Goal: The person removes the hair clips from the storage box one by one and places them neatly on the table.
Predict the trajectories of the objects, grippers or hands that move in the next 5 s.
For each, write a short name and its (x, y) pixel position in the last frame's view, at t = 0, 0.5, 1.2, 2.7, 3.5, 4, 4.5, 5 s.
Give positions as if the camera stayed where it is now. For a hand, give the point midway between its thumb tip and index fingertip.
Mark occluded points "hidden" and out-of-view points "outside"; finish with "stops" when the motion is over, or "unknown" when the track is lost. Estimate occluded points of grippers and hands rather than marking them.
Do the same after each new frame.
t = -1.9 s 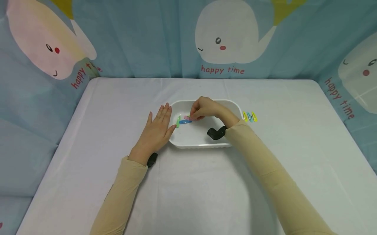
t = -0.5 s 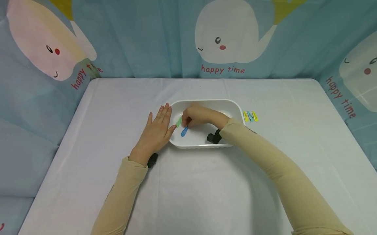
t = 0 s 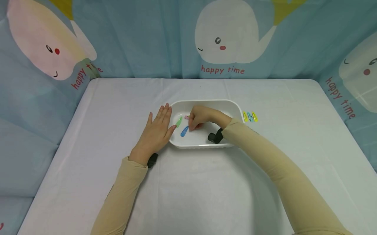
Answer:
blue hair clip: (184, 131) (180, 131) (176, 133) (193, 119) (213, 112) (222, 112) (232, 110) (238, 108)
right hand: (188, 130) (178, 129) (173, 130) (189, 118) (211, 111) (221, 110) (231, 109) (238, 107)

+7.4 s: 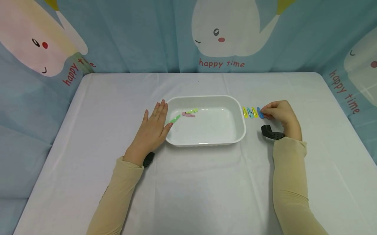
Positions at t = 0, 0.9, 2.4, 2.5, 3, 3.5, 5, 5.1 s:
right hand: (260, 110) (260, 109) (254, 101) (253, 100) (232, 99) (200, 107) (187, 116) (187, 116)

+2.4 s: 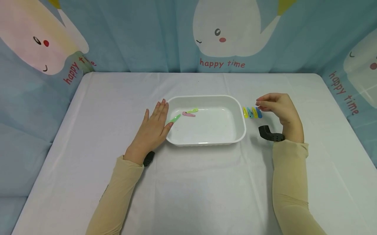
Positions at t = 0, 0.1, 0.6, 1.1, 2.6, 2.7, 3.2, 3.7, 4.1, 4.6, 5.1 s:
pink hair clip: (189, 114) (189, 114) (189, 114) (189, 114) (188, 114) (188, 114) (190, 127) (193, 127) (192, 125) (195, 128) (194, 128)
right hand: (255, 101) (253, 101) (233, 99) (201, 107) (187, 116) (188, 116) (192, 126) (191, 127) (191, 124) (194, 125) (191, 127)

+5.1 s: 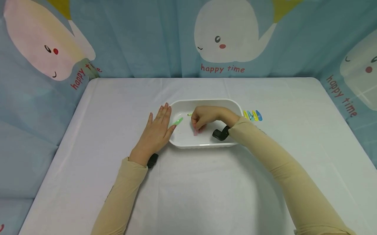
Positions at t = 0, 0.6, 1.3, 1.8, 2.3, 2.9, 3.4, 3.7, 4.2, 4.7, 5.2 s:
pink hair clip: (196, 131) (194, 126) (192, 126) (195, 124) (200, 115) (221, 106) (238, 104) (244, 105) (251, 104) (259, 106) (262, 112)
right hand: (193, 130) (189, 126) (187, 122) (187, 120) (193, 110) (215, 101) (234, 98) (241, 99) (248, 98) (257, 101) (261, 106)

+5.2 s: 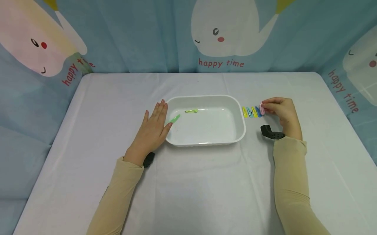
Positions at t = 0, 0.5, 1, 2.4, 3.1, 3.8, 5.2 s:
right hand: (260, 103) (262, 105) (262, 106) (242, 95) (196, 106) (190, 112) (191, 115)

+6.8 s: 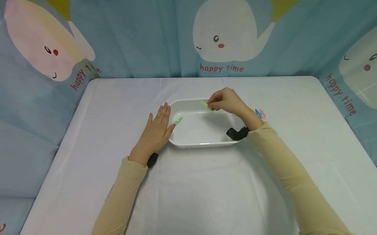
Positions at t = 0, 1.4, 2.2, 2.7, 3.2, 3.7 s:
yellow-green hair clip: (206, 105) (235, 97) (247, 98) (258, 98) (262, 101) (265, 106)
right hand: (205, 105) (235, 98) (248, 99) (258, 99) (262, 101) (266, 107)

